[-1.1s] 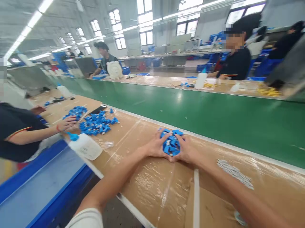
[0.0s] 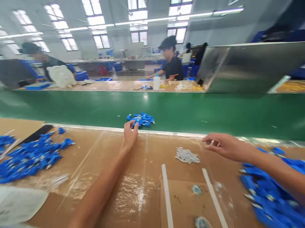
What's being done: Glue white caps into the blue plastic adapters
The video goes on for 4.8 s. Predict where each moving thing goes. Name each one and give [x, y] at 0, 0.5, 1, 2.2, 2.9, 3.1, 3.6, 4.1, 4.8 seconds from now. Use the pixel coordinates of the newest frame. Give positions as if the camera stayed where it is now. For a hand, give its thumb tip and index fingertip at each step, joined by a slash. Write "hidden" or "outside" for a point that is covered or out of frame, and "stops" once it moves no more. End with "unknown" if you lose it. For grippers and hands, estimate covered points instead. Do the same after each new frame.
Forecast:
bunch of blue adapters: [141, 120] [129, 139] stops
blue plastic adapter: hidden hidden hidden [234, 227] [183, 182] [182, 181] [189, 191] [201, 205] [201, 207]
thin wooden glue stick: [191, 193] [191, 193] [191, 193] hidden hidden [207, 222] [217, 219] [214, 203] [210, 201]
left hand: [135, 123]/[133, 121] [190, 150]/[189, 149] [206, 161]/[204, 159] outside/[236, 216] [187, 179]/[186, 178] [187, 180]/[186, 179] [188, 184]/[194, 190] [201, 197]/[208, 207] [201, 198]/[207, 211]
right hand: [199, 141]/[197, 139] [244, 136]/[244, 132] unknown

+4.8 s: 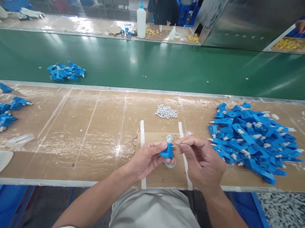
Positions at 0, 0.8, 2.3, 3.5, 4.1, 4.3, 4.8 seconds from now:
blue plastic adapter: [168, 151] [163, 144] [157, 141] [164, 148] [163, 148] [163, 150] [162, 153]
thin wooden glue stick: [177, 145] [174, 158] hidden hidden hidden hidden hidden
small white cap: hidden hidden [174, 131] [170, 137] [169, 139] [169, 141] [165, 140]
left hand: [169, 144]/[172, 153] [160, 139]/[165, 141] [157, 134]/[166, 135] [165, 138]/[169, 137] [165, 138]/[168, 141] [165, 140]/[170, 142] [160, 139]/[169, 147]
right hand: [185, 146]/[183, 145] [182, 156]/[179, 156] [175, 131]/[173, 135] [173, 139]/[170, 142] [171, 141]/[162, 132] [171, 143]/[163, 133] [177, 142]/[164, 133]

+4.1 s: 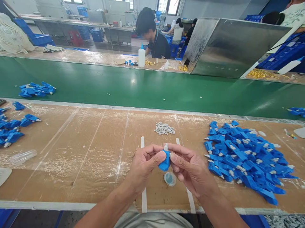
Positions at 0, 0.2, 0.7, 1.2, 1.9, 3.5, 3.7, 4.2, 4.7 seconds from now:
blue plastic adapter: [165, 160] [165, 161] [163, 160] [166, 165] [167, 165] [99, 139] stops
small white cap: [170, 154] [170, 155] [167, 155] [170, 160] hidden hidden hidden hidden hidden
left hand: [166, 153]/[170, 156] [167, 155]/[171, 157] [162, 153]/[171, 161] [164, 158]/[173, 165] [164, 158]/[170, 169] [160, 157]/[167, 152] [160, 159]/[168, 156] [163, 156]/[169, 157] [165, 158]/[168, 159]
right hand: [171, 155]/[163, 147] [172, 157]/[164, 148] [177, 156]/[165, 148] [177, 161]/[167, 151] [170, 158]/[163, 154] [208, 120]/[210, 116] [206, 123]/[208, 120] [207, 121]/[208, 120] [220, 102]/[218, 101]

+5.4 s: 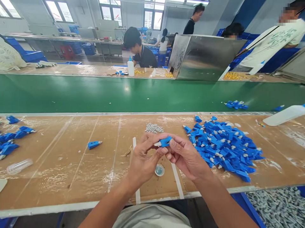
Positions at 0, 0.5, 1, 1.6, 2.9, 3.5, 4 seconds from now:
blue plastic adapter: [164, 142] [159, 143] [144, 151] [141, 154] [154, 163] [154, 165] [153, 166]
thin wooden glue stick: hidden hidden hidden [160, 172] [158, 155] [156, 156] [163, 155]
left hand: [167, 149]/[168, 136] [160, 149]/[160, 139] [146, 152]/[146, 148] [143, 152]/[144, 149] [153, 156]/[158, 166] [153, 157]/[157, 166] [151, 159]/[159, 163]
right hand: [170, 142]/[161, 137] [165, 142]/[161, 154] [160, 166]/[159, 165] [162, 171]/[163, 176] [168, 158]/[163, 157] [165, 159]/[161, 160] [176, 154]/[172, 153]

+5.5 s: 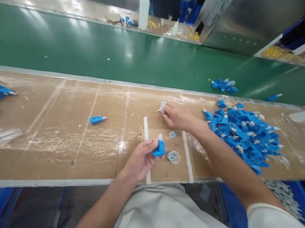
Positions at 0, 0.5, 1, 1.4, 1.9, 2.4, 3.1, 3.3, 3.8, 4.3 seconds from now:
blue plastic adapter: [160, 148] [173, 151] [181, 154] [178, 155] [179, 160] [187, 163] [181, 168] [93, 119] [97, 118] [97, 117]
small white cap: hidden [190, 144] [190, 147] [188, 148] [186, 152] [191, 153] hidden hidden hidden hidden
left hand: [159, 145]/[163, 148] [172, 144]/[175, 147] [180, 144]/[186, 150] [179, 144]/[181, 154] [179, 148]/[183, 159] [189, 150]/[184, 162] [187, 157]/[181, 162] [108, 116]/[108, 116] [106, 118]/[104, 114] [107, 110]/[97, 100]
right hand: [167, 117]/[165, 119] [192, 143]/[189, 143] [193, 148]/[190, 148] [192, 150]/[191, 151] [192, 152]/[188, 157] [193, 152]/[200, 146] [193, 158]/[179, 146] [190, 155]/[178, 144] [196, 140]/[187, 139] [205, 124]/[201, 126]

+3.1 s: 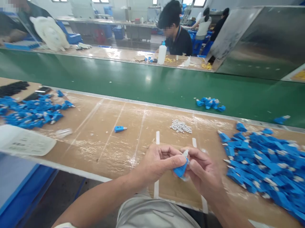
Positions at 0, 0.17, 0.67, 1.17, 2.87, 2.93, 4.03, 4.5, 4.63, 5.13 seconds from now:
blue plastic adapter: [182, 166] [121, 122] stops
bunch of blue adapters: [210, 104] [210, 104] [210, 104] [210, 104] [252, 125] [251, 124] hidden hidden hidden hidden
blue plastic adapter: hidden hidden hidden hidden [197, 100] [197, 100] [201, 100] [240, 118] hidden hidden
blue plastic adapter: [281, 119] [281, 119] [281, 119] [281, 119] [281, 119] [281, 119] outside hidden hidden hidden
left hand: [185, 156]/[183, 163] [130, 121]/[129, 122] [126, 125]/[125, 122] [128, 118]/[123, 110] [248, 139]/[247, 122] [245, 133]/[244, 117] [201, 106]/[198, 101] [236, 117]/[231, 113] [228, 114]/[222, 111] [215, 146]/[211, 139]
right hand: [194, 161]/[183, 151] [195, 163]/[186, 153] [202, 151]/[195, 150] [214, 138]/[211, 140] [261, 135]/[248, 120] [263, 129]/[255, 118] [281, 118]/[279, 118] [242, 146]/[239, 145] [228, 141]/[227, 140] [243, 131]/[240, 129]

